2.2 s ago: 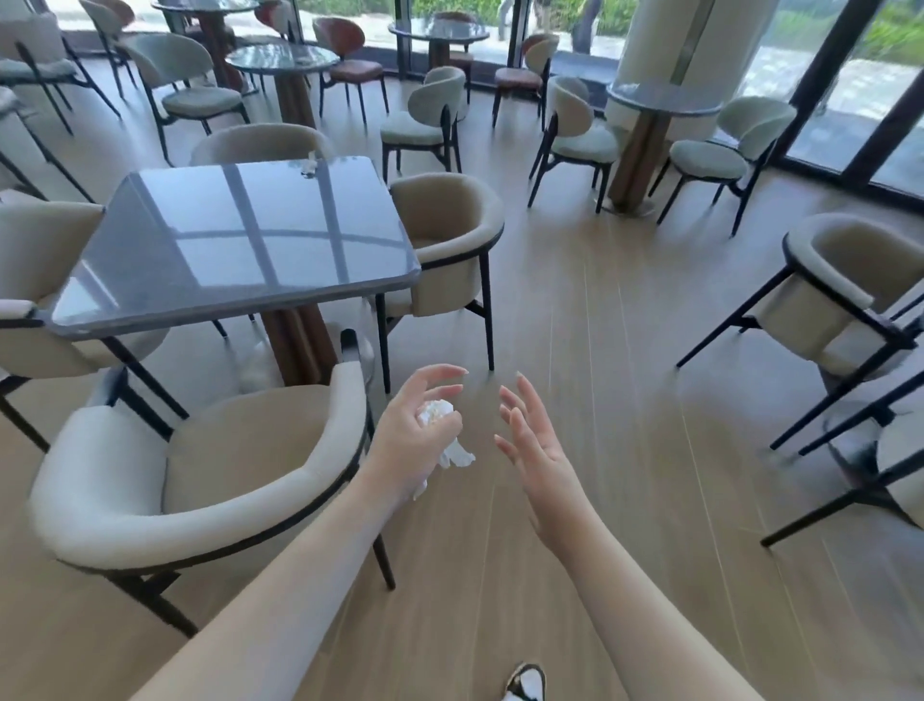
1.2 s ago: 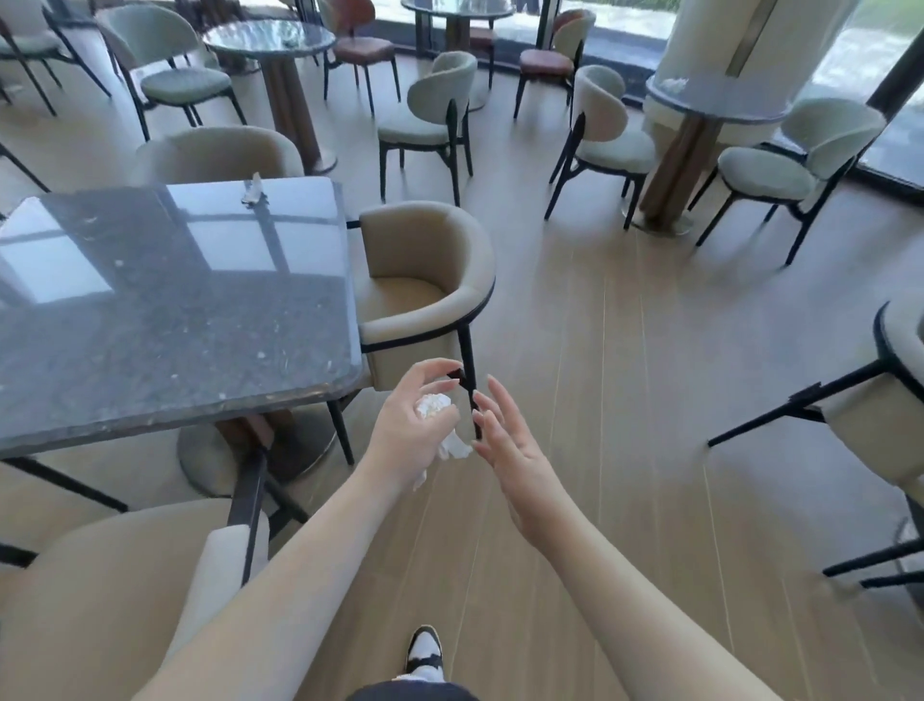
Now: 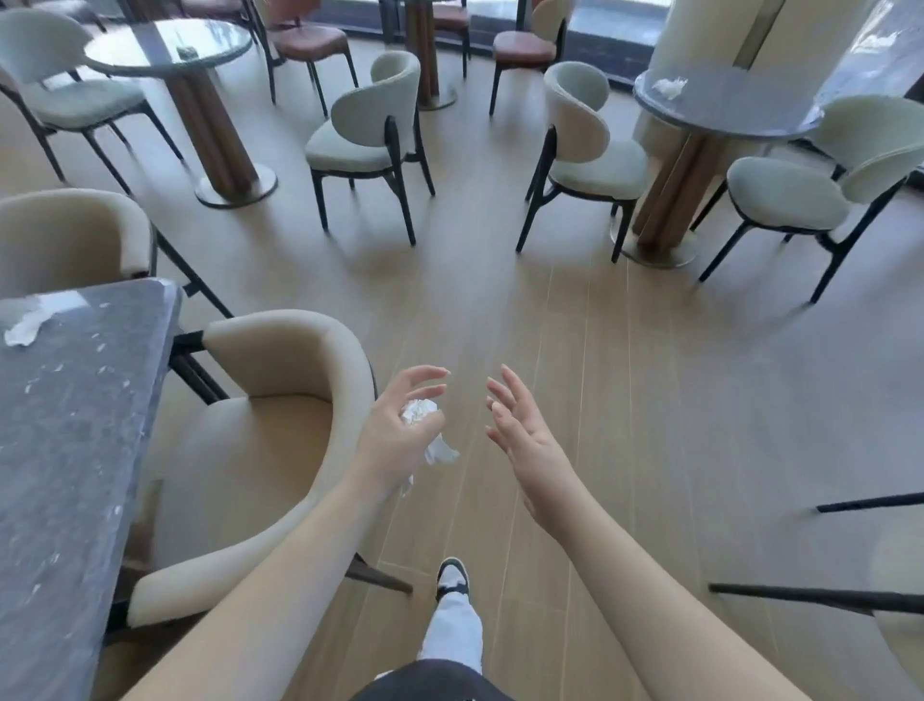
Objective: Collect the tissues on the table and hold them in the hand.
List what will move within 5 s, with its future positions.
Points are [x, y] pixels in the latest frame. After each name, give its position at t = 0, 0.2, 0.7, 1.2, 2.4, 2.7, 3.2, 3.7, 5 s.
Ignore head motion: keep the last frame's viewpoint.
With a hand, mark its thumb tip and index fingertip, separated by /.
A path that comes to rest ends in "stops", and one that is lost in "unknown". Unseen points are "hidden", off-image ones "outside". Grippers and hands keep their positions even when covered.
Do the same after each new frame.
crumpled white tissue wad: [423, 426] [425, 341] [417, 239] [389, 181] [219, 153] [168, 167] [57, 226] [18, 239] [55, 217]
small crumpled white tissue: [26, 327] [26, 327] [26, 327] [26, 327] [26, 327] [26, 327] [26, 327] [20, 333] [56, 257]
left hand: [439, 413]/[446, 376] [438, 333]/[441, 299] [426, 232]/[421, 201] [392, 176]/[383, 148] [217, 153]/[194, 130] [165, 169]/[135, 146] [55, 223]/[9, 218] [6, 242]/outside [36, 210]/[12, 230]
right hand: [489, 407]/[496, 366] [471, 317]/[479, 285] [464, 200]/[464, 177] [425, 137]/[418, 122] [213, 110]/[193, 102] [153, 133]/[127, 127] [26, 209]/outside [37, 300]/[14, 320] [58, 231]/[46, 233]

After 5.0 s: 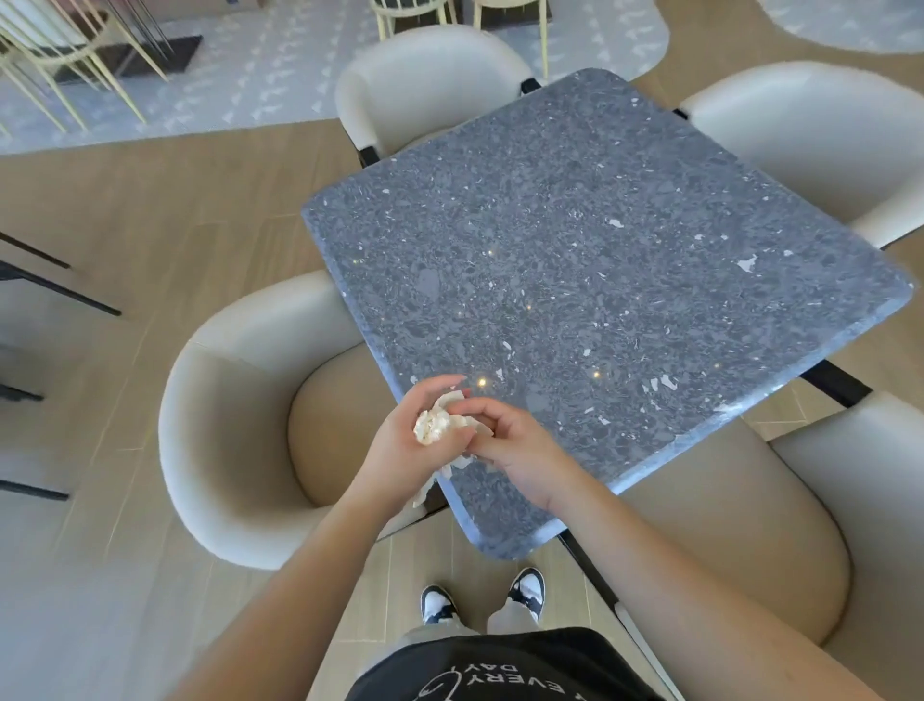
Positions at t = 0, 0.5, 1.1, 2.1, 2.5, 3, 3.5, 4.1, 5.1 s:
crumpled white tissue wad: [433, 428] [246, 539] outside outside hidden hidden hidden hidden hidden
left hand: [471, 429]/[465, 382] [287, 537]/[264, 498] outside unknown
right hand: [455, 432]/[445, 409] [295, 472]/[256, 509] outside outside unknown

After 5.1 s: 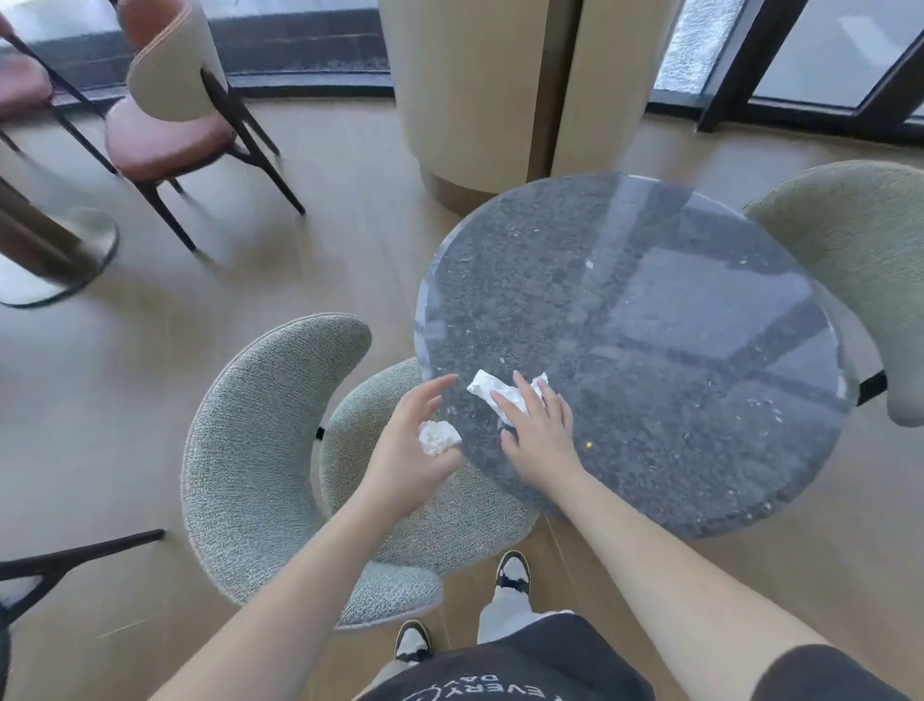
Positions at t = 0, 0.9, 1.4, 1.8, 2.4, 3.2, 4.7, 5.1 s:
crumpled white tissue wad: [437, 437] [400, 436] [317, 497] [150, 641] outside outside hidden hidden
larger crumpled white tissue: [502, 393] [421, 421] [331, 476] hidden hidden hidden hidden hidden
left hand: [458, 445]/[461, 375] [429, 444]/[407, 362] [348, 504]/[324, 435] [206, 629]/[158, 593] outside outside unknown
right hand: [507, 428]/[496, 391] [431, 439]/[424, 413] [351, 497]/[322, 468] [195, 596]/[147, 600] outside outside unknown

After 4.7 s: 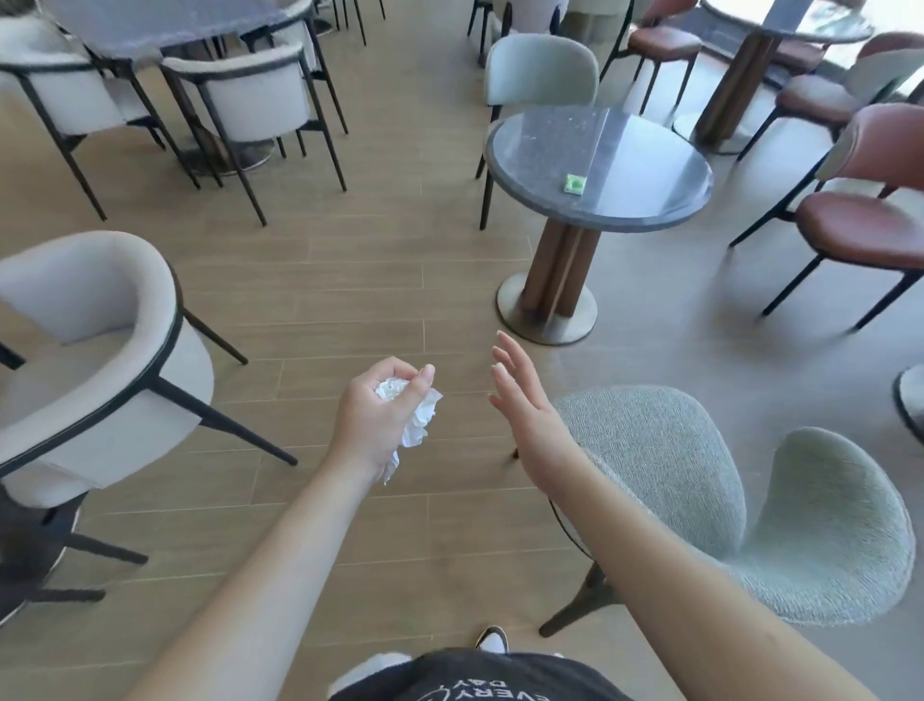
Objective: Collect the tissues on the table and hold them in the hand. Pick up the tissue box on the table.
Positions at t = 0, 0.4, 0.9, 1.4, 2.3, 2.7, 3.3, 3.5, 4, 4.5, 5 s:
crumpled white tissue wad: [409, 411] [381, 290] [407, 212] [462, 149] [496, 93] [519, 95] [538, 108] [534, 109] [512, 92] [416, 125] [299, 154]
green tissue pack: [575, 184] [575, 184] [575, 184] [575, 184] [575, 184] [572, 182] [571, 203] [570, 186] [539, 137] [447, 131] [333, 153]
left hand: [432, 365]/[421, 392] [398, 259]/[392, 279] [425, 199]/[414, 205] [479, 138]/[471, 142] [500, 93]/[514, 81] [526, 95]/[535, 82] [547, 103]/[554, 94] [541, 101]/[547, 98] [526, 83]/[519, 91] [424, 128]/[420, 116] [308, 154]/[301, 139]
right hand: [491, 366]/[494, 330] [442, 272]/[449, 249] [453, 196]/[468, 185] [520, 150]/[528, 139] [548, 122]/[553, 120] [570, 157]/[577, 158] [567, 186]/[581, 191] [565, 169]/[570, 175] [534, 121]/[536, 118] [441, 119]/[439, 117] [327, 142]/[323, 146]

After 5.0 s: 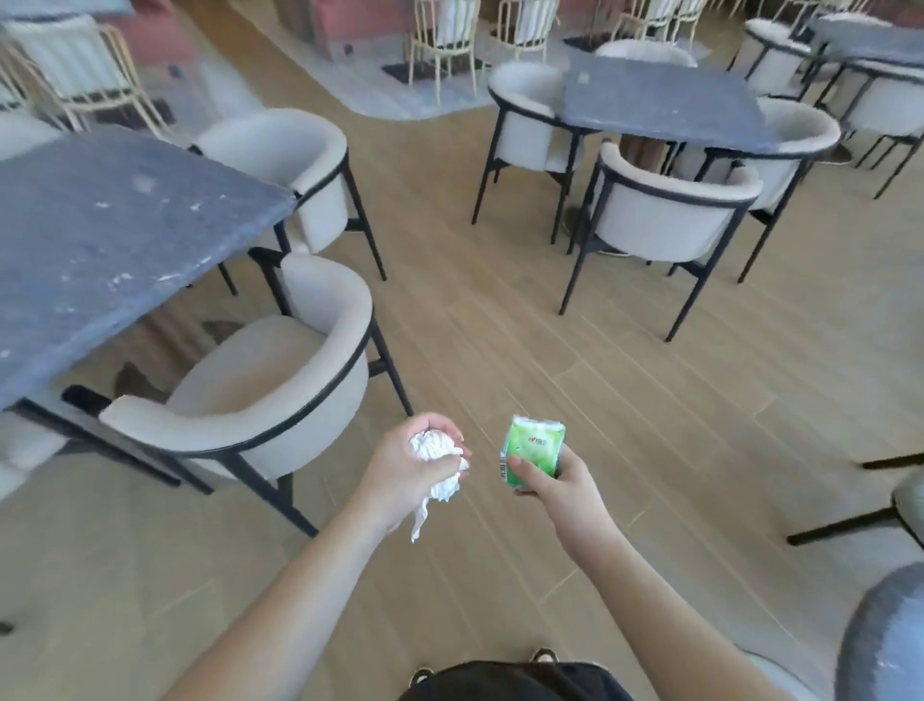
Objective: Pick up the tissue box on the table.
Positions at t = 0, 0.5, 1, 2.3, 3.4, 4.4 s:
crumpled white tissue wad: [436, 461] [256, 438] [27, 574] outside outside outside
green tissue pack: [533, 451] [359, 391] [161, 451] outside outside outside
left hand: [454, 464]/[460, 443] [291, 418]/[282, 413] [65, 527]/[58, 555] outside outside outside
right hand: [509, 461]/[509, 451] [333, 401]/[335, 393] [125, 472]/[120, 461] outside outside outside

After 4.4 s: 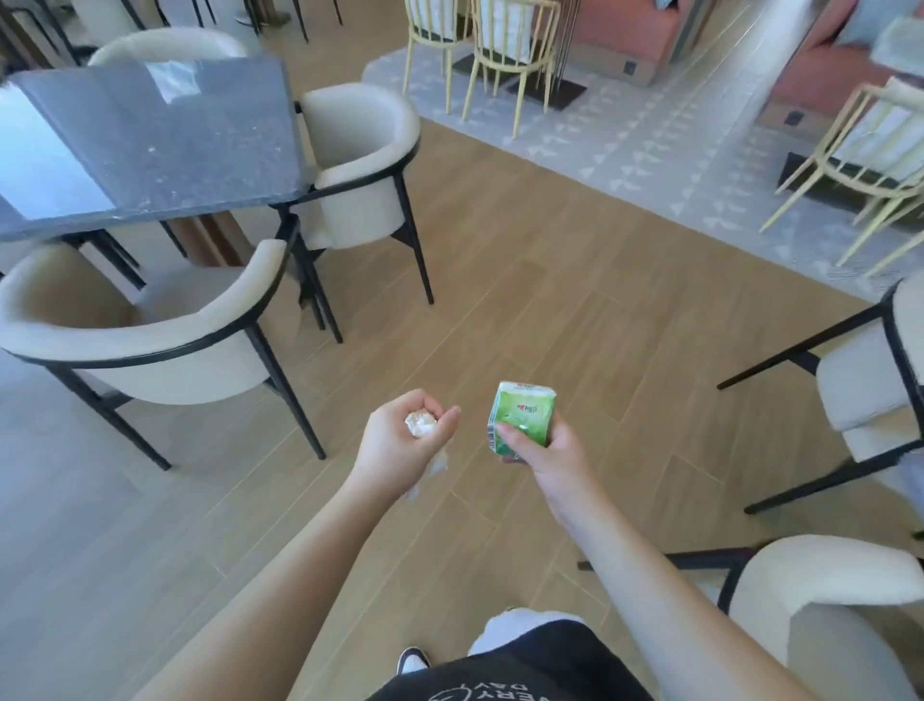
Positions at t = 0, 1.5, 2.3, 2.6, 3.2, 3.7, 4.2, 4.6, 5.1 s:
crumpled white tissue wad: [422, 425] [501, 99] [512, 25] [474, 6] outside outside outside outside outside
green tissue pack: [521, 419] [585, 98] [562, 32] [515, 10] outside outside outside outside outside
left hand: [455, 411]/[437, 431] [517, 88]/[508, 95] [522, 19]/[517, 24] [482, 2]/[479, 4] outside outside outside outside outside
right hand: [496, 425]/[500, 407] [572, 102]/[575, 99] [552, 35]/[555, 33] [507, 14]/[509, 8] outside outside outside outside outside

